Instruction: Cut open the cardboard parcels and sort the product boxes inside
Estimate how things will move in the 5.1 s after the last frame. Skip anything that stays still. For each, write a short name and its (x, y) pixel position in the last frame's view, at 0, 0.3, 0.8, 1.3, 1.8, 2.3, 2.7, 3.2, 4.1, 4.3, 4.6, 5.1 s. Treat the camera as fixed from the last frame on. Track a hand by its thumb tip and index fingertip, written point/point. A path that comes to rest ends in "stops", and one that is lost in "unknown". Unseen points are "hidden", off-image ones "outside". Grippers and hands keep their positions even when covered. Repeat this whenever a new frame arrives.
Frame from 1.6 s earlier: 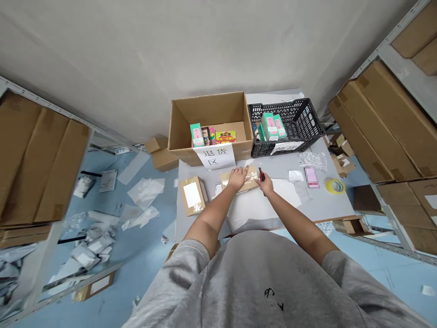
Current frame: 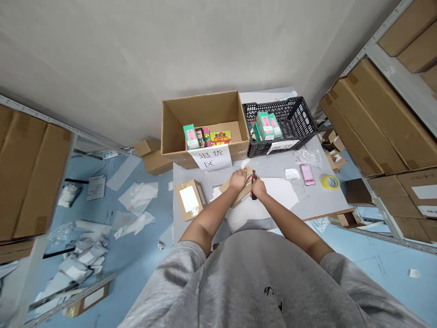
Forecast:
red and black utility knife: (253, 183) (255, 184) (255, 185) (256, 183) (256, 189) (265, 188) (264, 178) (264, 178) (266, 188) stops
left hand: (250, 175)/(245, 168) (249, 175)/(246, 169) (249, 177)/(246, 169) (250, 176)/(249, 169) (251, 174)/(250, 170) (252, 177)/(251, 169) (258, 191)/(255, 177) (259, 192)/(252, 183) (257, 186)/(254, 185) stops
right hand: (254, 179)/(252, 182) (254, 180)/(253, 183) (255, 179)/(253, 182) (256, 179)/(256, 181) (254, 183)/(253, 186) (263, 182)/(262, 186) (254, 179)/(260, 176) (255, 179)/(260, 176) (263, 187)/(261, 183) stops

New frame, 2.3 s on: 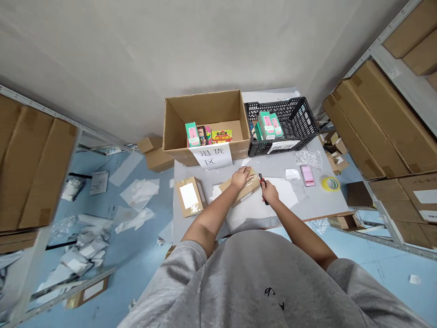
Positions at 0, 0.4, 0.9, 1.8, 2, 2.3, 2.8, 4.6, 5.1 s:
red and black utility knife: (264, 187) (262, 177) (263, 177) (265, 188) stops
left hand: (252, 176)/(251, 168) (257, 191)/(254, 176) (258, 192)/(251, 182) (256, 185)/(253, 184) (256, 185)/(253, 184) (256, 185)/(253, 184) (256, 184)/(253, 183) (235, 186)/(220, 181) (241, 186)/(238, 176)
right hand: (262, 181)/(261, 185) (253, 178)/(260, 176) (254, 179)/(260, 176) (262, 187)/(260, 182) (263, 187)/(262, 181) (263, 186)/(261, 182) (263, 188)/(261, 184) (248, 185)/(252, 174) (248, 186)/(251, 179)

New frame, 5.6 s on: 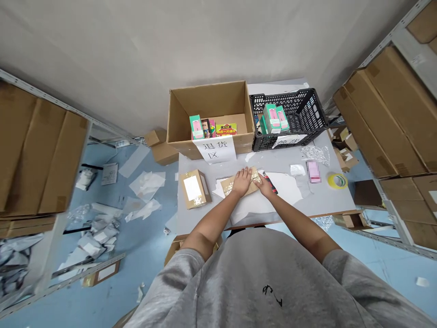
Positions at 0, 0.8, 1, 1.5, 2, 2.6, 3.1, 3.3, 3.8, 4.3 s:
red and black utility knife: (271, 185) (268, 185) (267, 185) (260, 187) (260, 186) (260, 183) (271, 180) (269, 173) (267, 168) (270, 185)
left hand: (251, 180)/(251, 170) (254, 179)/(251, 170) (254, 178)/(251, 169) (254, 176)/(251, 169) (254, 174)/(250, 168) (254, 173)/(252, 167) (257, 178)/(254, 166) (259, 181)/(258, 168) (263, 190)/(257, 178) (263, 188)/(259, 179)

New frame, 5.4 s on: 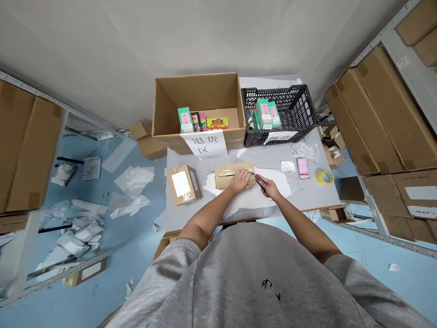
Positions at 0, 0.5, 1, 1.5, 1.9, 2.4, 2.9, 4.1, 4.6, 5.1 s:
red and black utility knife: (261, 184) (266, 172) (259, 169) (257, 180) stops
left hand: (255, 184)/(251, 176) (236, 175)/(234, 164) (231, 176)/(229, 165) (224, 174)/(222, 168) (225, 184)/(222, 170) (227, 178)/(222, 166) (229, 175)/(220, 159) (216, 177)/(220, 168) (220, 170)/(221, 167) (226, 199)/(223, 169)
right hand: (257, 180)/(257, 176) (267, 180)/(268, 169) (261, 174)/(261, 169) (251, 171)/(251, 173) (253, 191)/(247, 173) (248, 184)/(247, 169) (244, 179)/(247, 161) (254, 179)/(250, 163) (253, 176)/(248, 163) (253, 173)/(247, 163)

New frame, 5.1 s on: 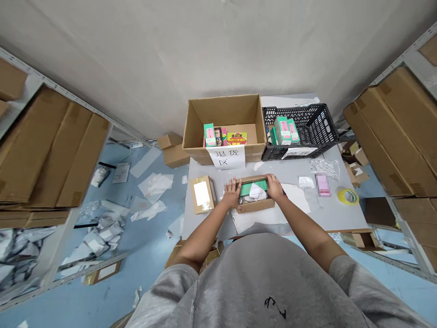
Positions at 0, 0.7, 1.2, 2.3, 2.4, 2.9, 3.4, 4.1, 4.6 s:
green and pink product box: (253, 189) (253, 189) (254, 188) (251, 187) (253, 187) (260, 184) (263, 176) (258, 174) (257, 169)
left hand: (242, 210)/(240, 180) (246, 196)/(243, 179) (248, 190)/(246, 187) (252, 195)/(250, 180) (249, 195)/(249, 181) (247, 196)/(250, 186) (259, 192)/(253, 178) (255, 181)/(252, 169) (264, 190)/(251, 168)
right hand: (270, 186)/(264, 175) (264, 203)/(261, 177) (258, 192)/(261, 177) (253, 194)/(251, 183) (254, 195)/(252, 182) (259, 191)/(263, 178) (263, 184)/(266, 166) (261, 171)/(262, 157) (256, 172)/(258, 160)

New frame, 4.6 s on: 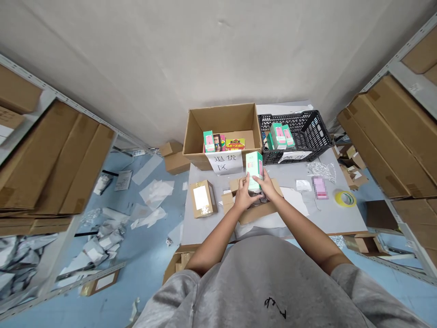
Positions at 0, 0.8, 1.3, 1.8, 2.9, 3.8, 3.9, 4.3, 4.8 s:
green and pink product box: (254, 172) (255, 171) (251, 171) (255, 171) (257, 176) (245, 172) (241, 165) (228, 126) (231, 146)
left hand: (261, 193)/(248, 171) (251, 183)/(248, 169) (254, 184)/(243, 171) (251, 180)/(247, 171) (254, 181)/(249, 170) (243, 174)/(237, 164) (239, 168)/(234, 158) unknown
right hand: (252, 175)/(255, 164) (259, 173)/(256, 166) (251, 177)/(253, 166) (258, 174)/(253, 170) (256, 180)/(255, 168) (250, 174)/(245, 164) (246, 167)/(243, 157) (229, 127)/(231, 124) (228, 146)/(235, 142)

